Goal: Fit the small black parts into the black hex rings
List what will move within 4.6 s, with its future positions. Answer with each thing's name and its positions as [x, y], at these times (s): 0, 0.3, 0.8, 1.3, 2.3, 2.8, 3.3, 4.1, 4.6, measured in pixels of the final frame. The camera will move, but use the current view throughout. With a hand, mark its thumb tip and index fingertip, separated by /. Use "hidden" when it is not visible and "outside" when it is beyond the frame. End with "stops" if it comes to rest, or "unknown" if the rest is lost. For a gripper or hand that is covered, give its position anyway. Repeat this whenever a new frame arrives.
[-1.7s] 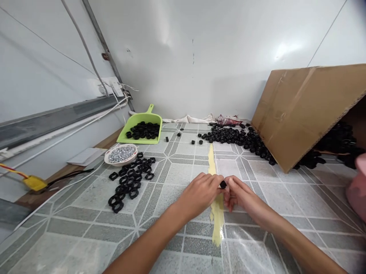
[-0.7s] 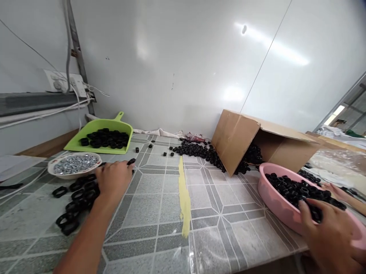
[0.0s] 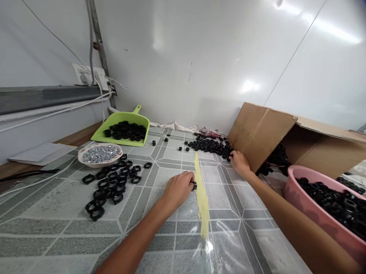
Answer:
black hex ring: [194, 186] [196, 181] [207, 181] [204, 184] [207, 186] [208, 184] [207, 184] [210, 185] [216, 193]
small black insert: [231, 156] [203, 183] [211, 183] hidden hidden hidden hidden hidden hidden
left hand: [190, 184]/[194, 184] [194, 182]/[197, 179] [208, 186]/[208, 179] [209, 187]/[204, 183] [208, 180]/[205, 186] [209, 180]/[206, 185] [209, 178]/[205, 184] [212, 180]/[208, 188] [218, 196]/[216, 196]
right hand: [226, 155]/[227, 155] [204, 182]/[202, 183] [207, 185]/[205, 180] [216, 177]/[214, 178] [210, 189]/[208, 186] [209, 187]/[208, 186] [212, 181]/[206, 183] [215, 179]/[211, 191] [211, 180]/[215, 197]

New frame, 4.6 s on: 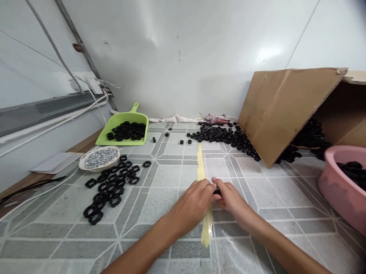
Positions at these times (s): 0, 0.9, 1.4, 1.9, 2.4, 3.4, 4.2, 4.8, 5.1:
black hex ring: [217, 191] [216, 190] [217, 177] hidden hidden hidden hidden hidden hidden
black hex ring: [146, 164] [146, 164] [146, 164] [157, 159] [184, 168] [205, 177] stops
small black insert: hidden hidden hidden hidden [191, 142] [211, 172] [209, 177] hidden hidden
left hand: [218, 195]/[217, 194] [218, 200]/[219, 195] [177, 166]/[175, 152] [163, 159]/[161, 163] [188, 171]/[189, 166] [207, 181]/[205, 174] [208, 180]/[206, 177] [204, 177]/[205, 189] [205, 177]/[206, 188]
right hand: [211, 176]/[217, 195] [210, 178]/[218, 197] [218, 176]/[218, 179] outside [187, 143]/[189, 139] [212, 176]/[210, 169] [209, 181]/[207, 175] [215, 187]/[204, 183] [214, 183]/[207, 179]

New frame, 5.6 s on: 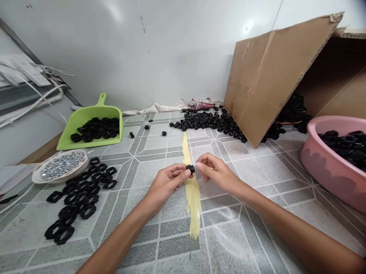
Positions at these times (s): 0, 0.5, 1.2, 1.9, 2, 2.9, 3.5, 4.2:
black hex ring: [190, 169] [192, 172] [195, 174] [201, 181] [200, 181] hidden hidden hidden
black hex ring: hidden hidden hidden hidden hidden hidden [112, 162] [189, 173]
left hand: [193, 172]/[192, 170] [195, 173]/[195, 172] [199, 177]/[203, 179] [198, 190]/[203, 177] [197, 189]/[203, 177] [114, 165]/[111, 171] [116, 164]/[119, 162] [187, 167]/[191, 173]
right hand: [197, 164]/[196, 170] [196, 167]/[196, 172] [198, 171]/[203, 184] stops

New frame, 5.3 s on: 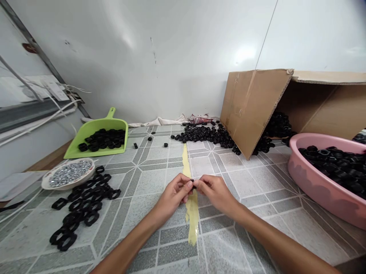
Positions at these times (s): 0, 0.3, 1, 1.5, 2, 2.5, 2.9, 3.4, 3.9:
left hand: [193, 183]/[192, 187] [189, 177]/[188, 185] stops
right hand: [194, 182]/[196, 193] [194, 180]/[194, 185] [194, 186]/[194, 179] [195, 187]/[191, 183] [195, 188]/[192, 186] [194, 187]/[192, 183] [199, 188]/[189, 190] [193, 187]/[189, 183] [195, 179]/[197, 189]

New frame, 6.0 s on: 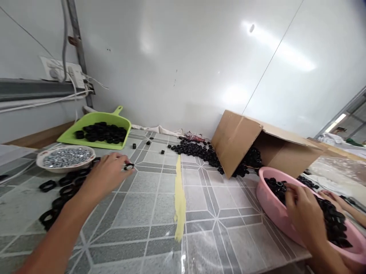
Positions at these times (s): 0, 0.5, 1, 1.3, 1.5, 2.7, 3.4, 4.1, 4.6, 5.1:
black hex ring: [129, 166] [171, 180] [174, 183] [181, 185] [183, 185] [183, 187] [181, 188] [184, 191] [182, 189] [185, 192]
small black insert: hidden [210, 160] [182, 183] [183, 184] hidden hidden hidden hidden hidden hidden
left hand: [137, 168]/[132, 166] [177, 183]/[177, 180] [179, 182]/[177, 182] [182, 182]/[182, 182] [182, 182]/[184, 188] [185, 188]/[184, 186] [182, 185]/[181, 188] [184, 188]/[183, 190] [183, 185]/[181, 187] [185, 187]/[185, 191]

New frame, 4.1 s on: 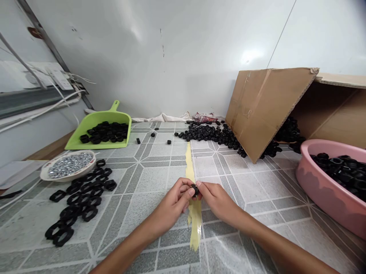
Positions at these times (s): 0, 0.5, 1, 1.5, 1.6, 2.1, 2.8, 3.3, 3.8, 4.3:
black hex ring: [195, 190] [192, 188] [196, 193] [202, 205] [199, 201] [193, 192] hidden hidden hidden hidden
black hex ring: hidden hidden hidden hidden hidden hidden [115, 168] [173, 182] [178, 179] [191, 188]
small black insert: hidden hidden hidden hidden hidden hidden hidden hidden [210, 158] [194, 187]
left hand: [194, 187]/[195, 188] [191, 184]/[192, 185] [195, 188]/[196, 190] [195, 207]/[199, 206] [194, 205]/[199, 204] [193, 200]/[191, 178] [124, 167]/[123, 170] [177, 181]/[179, 174] [180, 182]/[181, 177] [194, 188]/[192, 188]
right hand: [198, 181]/[198, 198] [194, 190]/[197, 193] [196, 188]/[201, 200] [197, 192]/[210, 203] [197, 191]/[208, 202] [193, 193]/[192, 192] outside [222, 150]/[222, 146] [210, 159]/[209, 157] [194, 192]/[193, 187]

